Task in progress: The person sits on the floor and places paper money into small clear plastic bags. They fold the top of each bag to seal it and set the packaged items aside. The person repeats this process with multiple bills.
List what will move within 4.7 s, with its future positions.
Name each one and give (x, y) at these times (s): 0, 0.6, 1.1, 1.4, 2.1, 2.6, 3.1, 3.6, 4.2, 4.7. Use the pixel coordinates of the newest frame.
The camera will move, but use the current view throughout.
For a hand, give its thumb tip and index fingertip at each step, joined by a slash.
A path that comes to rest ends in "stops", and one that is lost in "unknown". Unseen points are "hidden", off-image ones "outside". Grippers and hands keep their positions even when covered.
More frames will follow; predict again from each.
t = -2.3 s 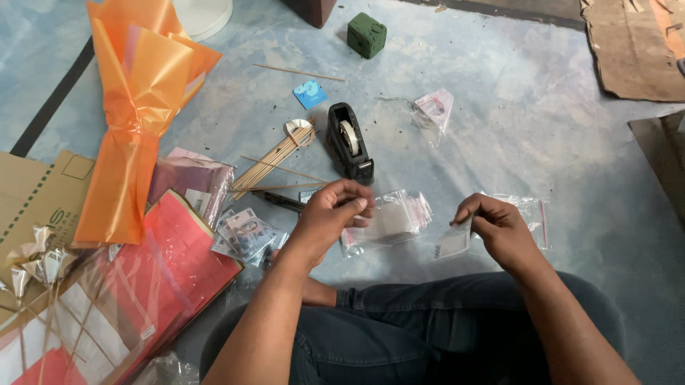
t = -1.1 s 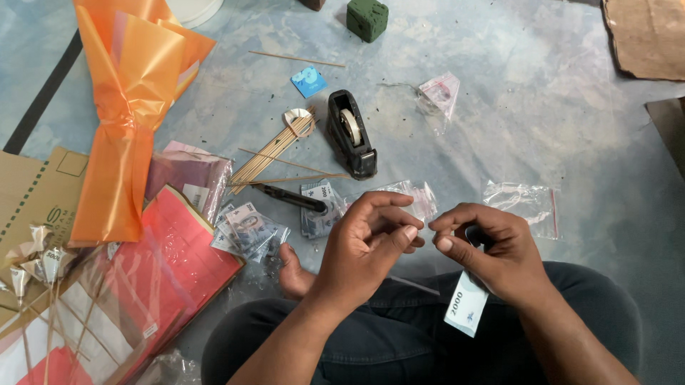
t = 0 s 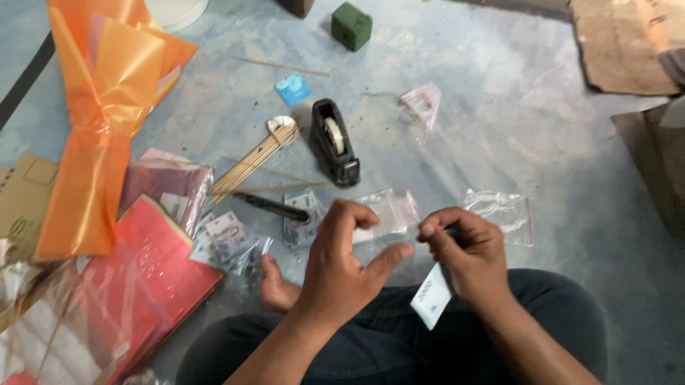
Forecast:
2000 rupiah banknote: (435, 293) (419, 300) (435, 284) (437, 284) (449, 262) (460, 272) (435, 292) (425, 288) (413, 277) (422, 286)
small clear plastic bag: (405, 248) (390, 231) (393, 214) (398, 207) (393, 196) (349, 237) (377, 265) (379, 242) (364, 271) (373, 229)
left hand: (407, 246)/(369, 219) (387, 232)/(390, 246) (390, 230)/(398, 241) (385, 222)/(399, 224) (352, 203)/(365, 209) (332, 214)/(325, 220) (405, 245)/(412, 228) (382, 224)/(387, 237) (397, 233)/(395, 264) (361, 205)/(361, 223)
right hand: (423, 228)/(424, 231) (393, 240)/(393, 245) (405, 229)/(401, 238) (409, 227)/(409, 234) (429, 216)/(426, 222) (437, 212)/(436, 215) (416, 234)/(421, 235) (405, 234)/(404, 221) (393, 248)/(397, 245) (409, 227)/(408, 243)

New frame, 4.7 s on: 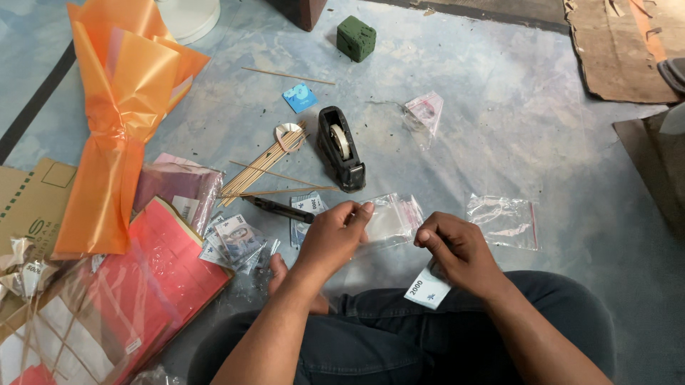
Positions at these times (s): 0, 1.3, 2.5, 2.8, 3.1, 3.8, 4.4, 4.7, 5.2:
2000 rupiah banknote: (430, 286) (417, 273) (443, 273) (476, 251) (501, 244) (448, 231) (428, 234) (404, 213) (457, 190)
small clear plastic bag: (383, 230) (369, 226) (398, 225) (389, 216) (391, 219) (429, 275) (420, 231) (405, 215) (399, 216)
left hand: (372, 206)/(371, 225) (344, 191)/(357, 199) (391, 236)/(394, 232) (385, 219)/(384, 212) (389, 223)/(385, 211) (426, 276)/(425, 264) (413, 239)/(410, 231) (398, 223)/(396, 218) (402, 226)/(399, 218)
right hand: (418, 229)/(417, 244) (400, 239)/(405, 212) (427, 229)/(424, 225) (477, 215)/(453, 198) (494, 215)/(458, 196) (466, 200)/(462, 184) (457, 191)/(438, 191) (436, 209)/(418, 208) (458, 197)/(470, 196)

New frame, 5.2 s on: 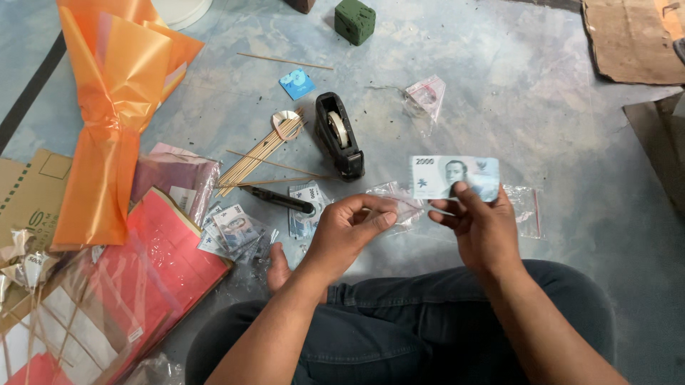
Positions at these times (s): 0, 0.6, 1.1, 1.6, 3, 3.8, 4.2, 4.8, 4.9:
2000 rupiah banknote: (455, 178) (434, 187) (434, 195) (410, 211) (401, 224) (388, 232) (380, 235) (371, 244) (373, 243)
small clear plastic bag: (394, 205) (408, 216) (415, 221) (405, 219) (398, 223) (393, 226) (386, 227) (379, 235) (380, 235)
left hand: (396, 216)/(394, 208) (400, 225)/(396, 219) (397, 227)/(395, 220) (393, 232)/(392, 218) (394, 234)/(390, 207) (392, 233)/(388, 205) stops
right hand: (456, 186)/(468, 184) (443, 199)/(448, 195) (443, 198)/(445, 192) (421, 216)/(421, 209) (408, 238)/(408, 231) (411, 222)/(412, 216) (413, 221)/(408, 215) (403, 238)/(404, 224) (403, 238)/(406, 222)

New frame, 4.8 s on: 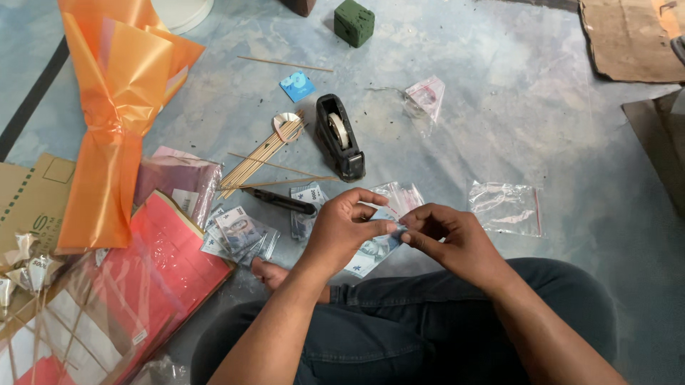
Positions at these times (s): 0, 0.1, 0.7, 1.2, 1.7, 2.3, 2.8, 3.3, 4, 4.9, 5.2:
2000 rupiah banknote: (375, 244) (376, 243) (388, 236) (389, 239) (387, 246) (401, 236) (401, 234) (390, 230) (379, 227) (405, 235) (407, 234)
small clear plastic bag: (382, 235) (383, 235) (393, 230) (394, 232) (393, 236) (405, 226) (405, 226) (401, 219) (391, 213) (404, 226) (406, 224)
left hand: (395, 228)/(387, 202) (395, 228)/(386, 202) (396, 224)/(393, 198) (392, 228)/(392, 196) (397, 221)/(393, 196) (403, 225)/(395, 197) (404, 226)/(397, 197) (396, 227)/(391, 199) (379, 214)/(378, 201) (385, 209)/(394, 198) (387, 208)/(397, 192)
right hand: (406, 238)/(407, 225) (406, 238)/(409, 222) (411, 227)/(416, 215) (408, 233)/(413, 216) (405, 235)/(411, 212) (410, 219)/(418, 198) (413, 217)/(419, 198) (425, 214)/(435, 180) (419, 234)/(423, 189) (404, 218)/(404, 203) (422, 203)/(426, 192)

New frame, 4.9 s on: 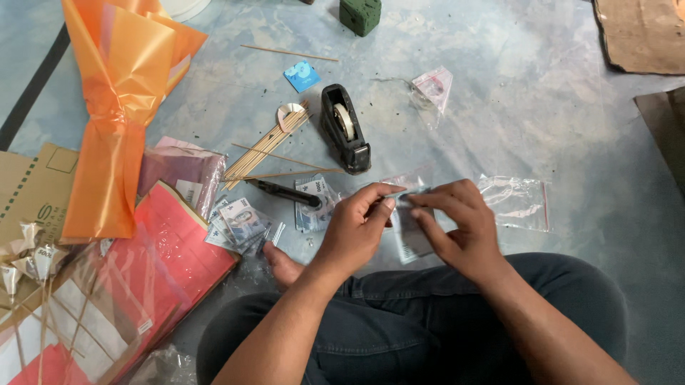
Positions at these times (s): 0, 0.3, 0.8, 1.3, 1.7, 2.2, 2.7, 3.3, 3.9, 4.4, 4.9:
2000 rupiah banknote: (412, 228) (414, 227) (409, 230) (407, 233) (417, 245) (409, 246) (338, 205) (353, 208) (355, 208) (370, 224) (376, 228)
small clear plastic bag: (411, 219) (413, 217) (409, 220) (407, 227) (417, 243) (409, 244) (338, 204) (353, 207) (355, 207) (370, 223) (376, 227)
left hand: (392, 201)/(401, 190) (394, 200)/(404, 184) (401, 205)/(403, 187) (392, 201)/(400, 189) (392, 208)/(407, 206) (392, 216)/(383, 179) (319, 180)/(297, 148) (335, 190)/(310, 155) (335, 189)/(307, 158) (348, 204)/(322, 169) (362, 209)/(338, 175)
right hand: (411, 211)/(412, 195) (429, 196)/(433, 184) (420, 202)/(426, 194) (428, 200)/(431, 191) (445, 208)/(440, 200) (427, 212)/(431, 198) (358, 147)/(365, 148) (361, 147)/(365, 149) (375, 177)/(378, 176) (396, 228)/(390, 218) (383, 221)/(403, 207)

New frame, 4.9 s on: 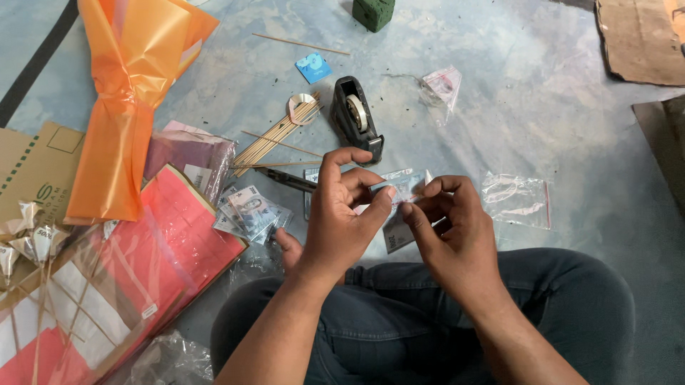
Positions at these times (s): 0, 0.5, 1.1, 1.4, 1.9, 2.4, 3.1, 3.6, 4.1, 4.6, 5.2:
2000 rupiah banknote: (400, 212) (415, 220) (422, 227) (424, 237) (430, 231) (435, 176) (403, 194) (400, 205) (337, 199) (242, 214) (245, 211)
small clear plastic bag: (400, 211) (415, 218) (422, 226) (424, 236) (430, 230) (435, 176) (403, 194) (400, 205) (337, 199) (242, 214) (245, 211)
left hand: (388, 192)/(366, 158) (394, 194)/(373, 164) (404, 201)/(392, 173) (411, 202)/(412, 206) (416, 216)/(416, 216) (450, 226)/(417, 182) (407, 185)/(375, 157) (392, 181)/(386, 176) (419, 206)/(418, 198) (425, 227)/(428, 218) (344, 212)/(341, 200)
right hand: (407, 205)/(426, 193) (406, 209)/(421, 197) (408, 216)/(413, 221) (411, 228)/(416, 217) (435, 214)/(442, 210) (467, 211)/(482, 197) (433, 219)/(438, 204) (421, 218)/(425, 214) (374, 218)/(378, 215) (262, 219)/(272, 207) (435, 219)/(437, 204)

